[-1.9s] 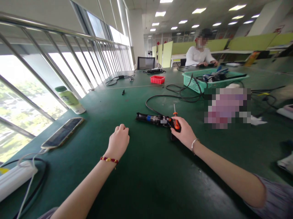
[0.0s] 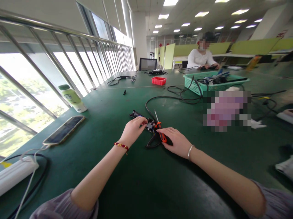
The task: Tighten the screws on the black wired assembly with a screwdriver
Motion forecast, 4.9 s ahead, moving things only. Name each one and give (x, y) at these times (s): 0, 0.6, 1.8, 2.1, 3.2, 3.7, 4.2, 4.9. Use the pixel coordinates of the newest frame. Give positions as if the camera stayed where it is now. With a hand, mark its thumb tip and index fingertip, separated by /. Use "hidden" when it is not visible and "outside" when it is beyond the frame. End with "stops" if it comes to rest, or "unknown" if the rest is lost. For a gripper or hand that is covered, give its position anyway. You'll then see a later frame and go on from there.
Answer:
orange and black screwdriver: (160, 129) (160, 129) (160, 129) (160, 129) (160, 129) (160, 128) (161, 129) (174, 127)
left hand: (145, 124)/(148, 124) (148, 125)/(150, 125) (138, 129)/(138, 128) (140, 128)/(139, 125) (142, 128)/(145, 126) (150, 128)/(152, 128) (142, 127)/(146, 116) (148, 133)/(141, 126)
right hand: (164, 142)/(156, 131) (164, 142)/(157, 132) (164, 142)/(157, 132) (164, 142)/(157, 132) (164, 142)/(156, 132) (164, 142)/(156, 132) (166, 142)/(158, 132) (177, 128)/(176, 126)

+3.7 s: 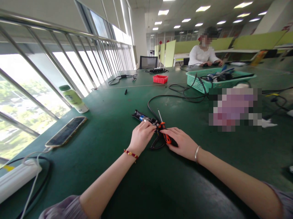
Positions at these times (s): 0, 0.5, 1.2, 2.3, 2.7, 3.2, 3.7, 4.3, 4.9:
orange and black screwdriver: (164, 129) (165, 129) (180, 128) (165, 110) (169, 114) (169, 116) stops
left hand: (154, 129)/(156, 129) (146, 128)/(149, 116) (151, 133)/(145, 126) (151, 131)/(149, 121) stops
right hand: (169, 143)/(160, 132) (171, 143)/(162, 133) (184, 130)/(183, 126) (168, 113)/(166, 106) (165, 108)/(165, 109) (168, 110)/(169, 112) (168, 111)/(169, 109) (164, 112)/(168, 109) (165, 113)/(169, 107)

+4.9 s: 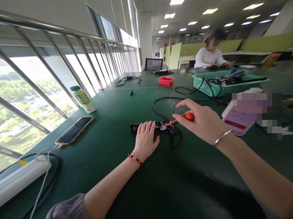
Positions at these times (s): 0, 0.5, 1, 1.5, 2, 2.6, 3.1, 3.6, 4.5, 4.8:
right hand: (175, 116)/(178, 110) (177, 119)/(180, 112) (180, 121)/(183, 117) (185, 120)/(179, 118) (183, 121)/(178, 120) (181, 122)/(180, 121) (179, 123)/(182, 123) (180, 121)/(182, 121) (178, 118)/(184, 119) (179, 122)/(176, 120)

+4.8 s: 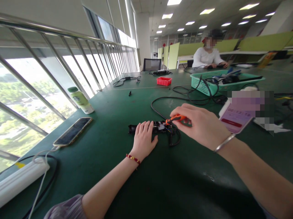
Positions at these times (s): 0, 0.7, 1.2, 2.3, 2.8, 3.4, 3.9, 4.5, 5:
orange and black screwdriver: (174, 120) (175, 125) (175, 120) (175, 119) (173, 119) (176, 124) (174, 118) (181, 130) (180, 131)
right hand: (176, 121)/(173, 119) (172, 126)/(175, 126) (175, 123)/(179, 118) (178, 119)/(175, 118) (177, 121)/(175, 117) (175, 125)/(179, 125) (178, 120)/(176, 105) (186, 134)/(193, 121) (186, 138)/(191, 125)

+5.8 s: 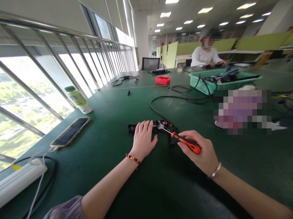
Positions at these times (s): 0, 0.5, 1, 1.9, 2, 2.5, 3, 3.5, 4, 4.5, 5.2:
orange and black screwdriver: (179, 139) (179, 139) (180, 138) (179, 135) (181, 137) (180, 137) (180, 136) (186, 130) stops
right hand: (179, 143)/(180, 137) (179, 143)/(179, 139) (179, 142)/(179, 137) (181, 140)/(182, 136) (180, 140)/(182, 138) (181, 141)/(182, 136) (182, 140)/(184, 134) (189, 134)/(192, 130) (191, 131)/(191, 129) (192, 132)/(192, 128) (192, 133)/(194, 127)

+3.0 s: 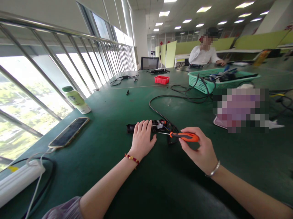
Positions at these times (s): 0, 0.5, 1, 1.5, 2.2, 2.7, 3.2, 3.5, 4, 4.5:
orange and black screwdriver: (179, 136) (185, 130) (184, 129) (185, 131) (184, 130) (184, 130) stops
right hand: (181, 139)/(183, 133) (188, 133)/(190, 129) (190, 130)/(189, 128) (191, 131)/(191, 127) (191, 132)/(192, 126) (189, 133)/(191, 126) (188, 134)/(191, 126) (188, 135)/(189, 130) (186, 135)/(188, 130) (188, 134)/(190, 128)

